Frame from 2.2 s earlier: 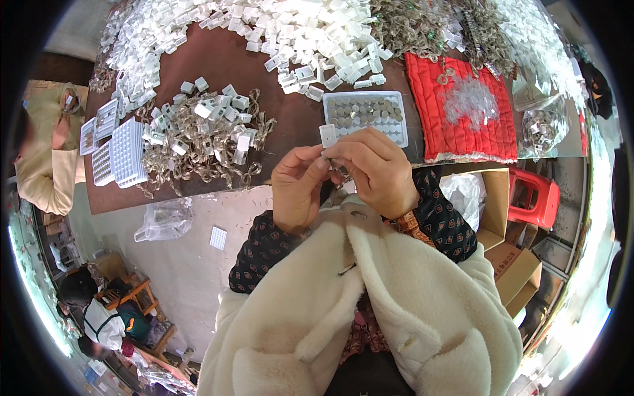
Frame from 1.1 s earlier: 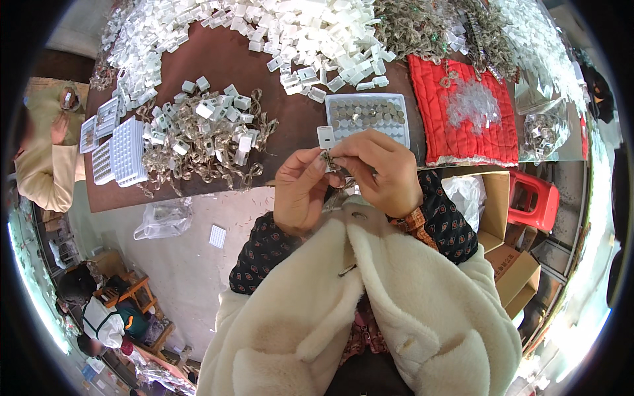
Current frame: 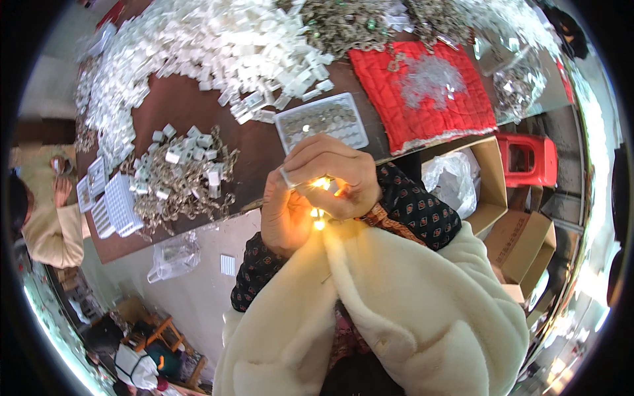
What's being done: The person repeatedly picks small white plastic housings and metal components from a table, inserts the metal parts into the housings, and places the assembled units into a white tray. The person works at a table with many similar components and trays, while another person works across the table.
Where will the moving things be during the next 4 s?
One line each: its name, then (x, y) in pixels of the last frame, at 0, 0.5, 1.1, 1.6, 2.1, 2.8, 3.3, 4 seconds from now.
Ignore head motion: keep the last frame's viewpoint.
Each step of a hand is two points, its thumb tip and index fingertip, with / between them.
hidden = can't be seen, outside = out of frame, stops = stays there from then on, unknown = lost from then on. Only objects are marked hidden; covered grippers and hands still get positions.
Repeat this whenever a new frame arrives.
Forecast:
white hinged plastic housing: (288, 177) (302, 170) (309, 171) (310, 171) (309, 181) hidden hidden hidden
white hinged plastic housing: (318, 90) (318, 90) (318, 90) (318, 90) (318, 90) (296, 115) (290, 156) (304, 160)
coiled LED string with circuit board: (319, 203) (328, 188) (325, 196) (310, 202) (316, 198) hidden hidden hidden
coiled LED string with circuit board: (397, 61) (397, 61) (397, 61) (397, 61) (397, 61) (397, 61) (393, 61) (373, 134)
left hand: (277, 178)/(292, 160) (287, 175)/(293, 168) (297, 179)/(301, 169) (301, 178)/(306, 165) (299, 184)/(300, 170) (280, 152)/(275, 129) (294, 166)/(291, 152) (307, 170)/(309, 145)
right hand: (308, 188)/(296, 177) (407, 116)/(408, 107) (408, 119)/(407, 110) (336, 184)/(313, 166) (324, 178)/(323, 172) (330, 110)/(324, 101) (395, 50)/(405, 41) (363, 114)/(361, 107)

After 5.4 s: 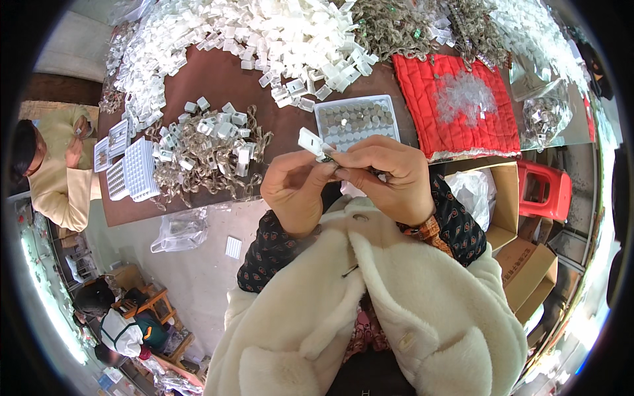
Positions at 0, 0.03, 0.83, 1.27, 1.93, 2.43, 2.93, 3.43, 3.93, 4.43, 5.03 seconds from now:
white hinged plastic housing: (315, 145) (315, 144) (312, 143) (317, 147) (309, 151) (321, 142) (316, 146) (318, 145) (319, 147) (331, 157) (325, 163)
coiled LED string with circuit board: (349, 170) (349, 171) (339, 169) (340, 174) (320, 188) (333, 180) (333, 176) (328, 180) (332, 189) (337, 197) (346, 193)
left hand: (326, 170)/(315, 160) (326, 169)/(315, 159) (313, 163)/(302, 152) (316, 165)/(309, 157) (305, 169)/(302, 158) (320, 165)/(316, 152) (317, 164)/(315, 155) (313, 163)/(312, 152) (313, 165)/(313, 155) (317, 168)/(325, 157) (310, 164)/(329, 149)
right hand: (344, 172)/(340, 160) (344, 171)/(339, 159) (339, 163)/(341, 145) (346, 174)/(339, 160) (365, 128)/(357, 119) (345, 157)/(334, 148) (347, 161)/(334, 148) (346, 147)/(341, 139) (339, 171)/(332, 154) (336, 147)/(330, 140) (338, 173)/(332, 165)

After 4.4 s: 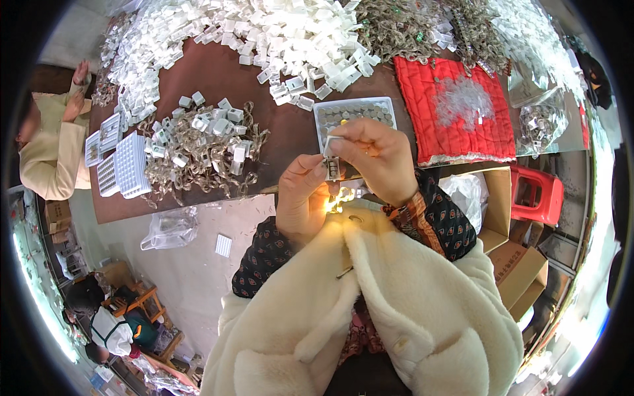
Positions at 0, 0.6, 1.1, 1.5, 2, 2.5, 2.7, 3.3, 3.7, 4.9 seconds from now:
white hinged plastic housing: (332, 158) (321, 165) (328, 163) (331, 164) (348, 167) (342, 166) (345, 178) hidden hidden hidden
white hinged plastic housing: hidden hidden hidden hidden hidden hidden hidden hidden (304, 111) (306, 136)
coiled LED string with circuit board: (337, 199) (341, 195) (344, 192) (341, 197) (350, 196) (346, 190) (344, 196) hidden hidden hidden
left hand: (315, 168)/(323, 158) (309, 164)/(328, 150) (313, 165)/(318, 159) (317, 165)/(322, 157) (333, 168)/(338, 156) (335, 175)/(331, 160) (334, 182)/(333, 167) (190, 132)/(184, 125) (282, 133)/(279, 121) (310, 150)/(307, 136)
right hand: (335, 148)/(330, 140) (338, 175)/(333, 166) (434, 128)/(435, 118) (446, 123)/(448, 116) (402, 145)/(397, 139) (363, 173)/(357, 160) (362, 174)/(360, 165) (306, 115)/(310, 109) (311, 113)/(315, 110) (446, 60)/(446, 53)

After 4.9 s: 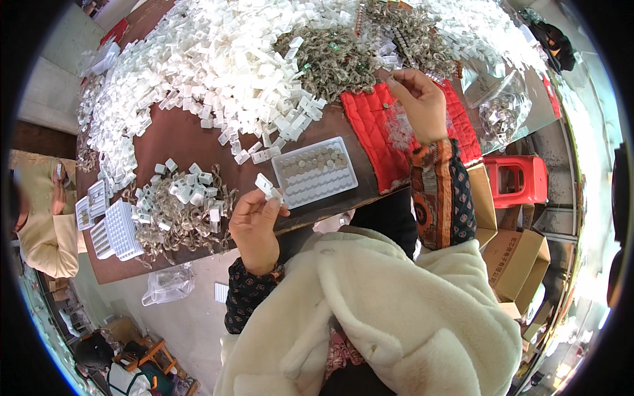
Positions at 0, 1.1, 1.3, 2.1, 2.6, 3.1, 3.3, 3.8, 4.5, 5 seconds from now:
white hinged plastic housing: (269, 190) (305, 222) (306, 226) (288, 220) (283, 221) (298, 226) (290, 223) (294, 216) stops
coiled LED string with circuit board: (385, 77) (316, 186) (319, 193) (310, 208) (446, 202) hidden hidden hidden hidden hidden
left hand: (275, 202)/(270, 190) (309, 234)/(302, 218) (308, 238)/(303, 221) (288, 237)/(291, 210) (286, 235)/(287, 212) (303, 237)/(300, 222) (295, 234)/(293, 222) (294, 229)/(297, 215) stops
right hand: (390, 85)/(389, 77) (321, 181)/(314, 163) (322, 180)/(317, 156) (312, 208)/(306, 196) (446, 192)/(446, 184) (418, 134)/(418, 124) (372, 94)/(372, 86) (371, 84)/(372, 81) (381, 67)/(382, 63) (369, 103)/(367, 89)

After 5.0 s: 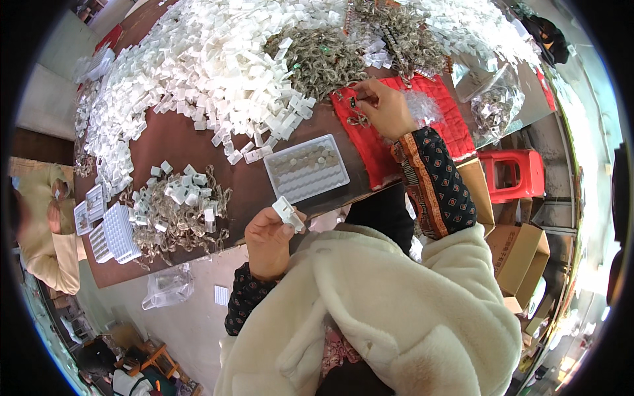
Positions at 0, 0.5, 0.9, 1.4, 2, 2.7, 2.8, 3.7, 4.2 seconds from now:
white hinged plastic housing: (288, 213) (289, 212) (288, 213) (285, 213) (288, 194) (271, 202) (268, 200) (268, 194) (261, 201)
coiled LED string with circuit board: hidden hidden hidden (360, 104) (310, 196) (298, 210) (296, 211) (286, 217) (288, 230)
left hand: (288, 226)/(291, 214) (287, 223)/(290, 216) (289, 226)/(288, 214) (285, 225)/(287, 215) (289, 212)/(289, 186) (287, 219)/(275, 203) (285, 219)/(271, 206) (271, 214)/(262, 206) (260, 215)/(256, 206)
right hand: (359, 101)/(357, 87) (368, 91)/(362, 76) (342, 110)/(340, 103) (353, 93)/(355, 88) (320, 195)/(304, 186) (302, 214)/(288, 200) (300, 215)/(285, 202) (291, 218)/(292, 199) (343, 160)/(337, 153)

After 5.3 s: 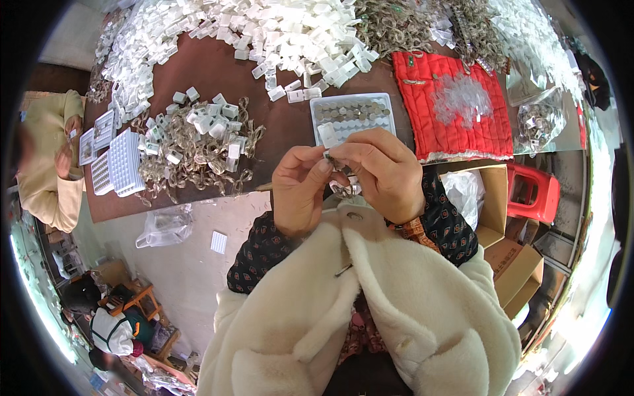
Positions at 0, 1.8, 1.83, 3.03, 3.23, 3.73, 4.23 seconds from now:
white hinged plastic housing: (330, 143) (317, 161) (317, 161) (334, 157) (336, 158) (349, 166) (342, 164)
coiled LED string with circuit board: (344, 184) (320, 200) (320, 198) (351, 189) (349, 192) (358, 202) (352, 202)
left hand: (322, 167)/(320, 152) (302, 166)/(311, 160) (300, 165)/(310, 156) (320, 158)/(326, 156) (324, 159)/(330, 155) (334, 166)/(341, 156) (325, 165)/(331, 154)
right hand: (351, 157)/(341, 150) (327, 159)/(320, 147) (326, 167)/(320, 156) (426, 140)/(429, 130) (434, 131)/(434, 127) (361, 155)/(360, 149) (353, 159)/(353, 150)

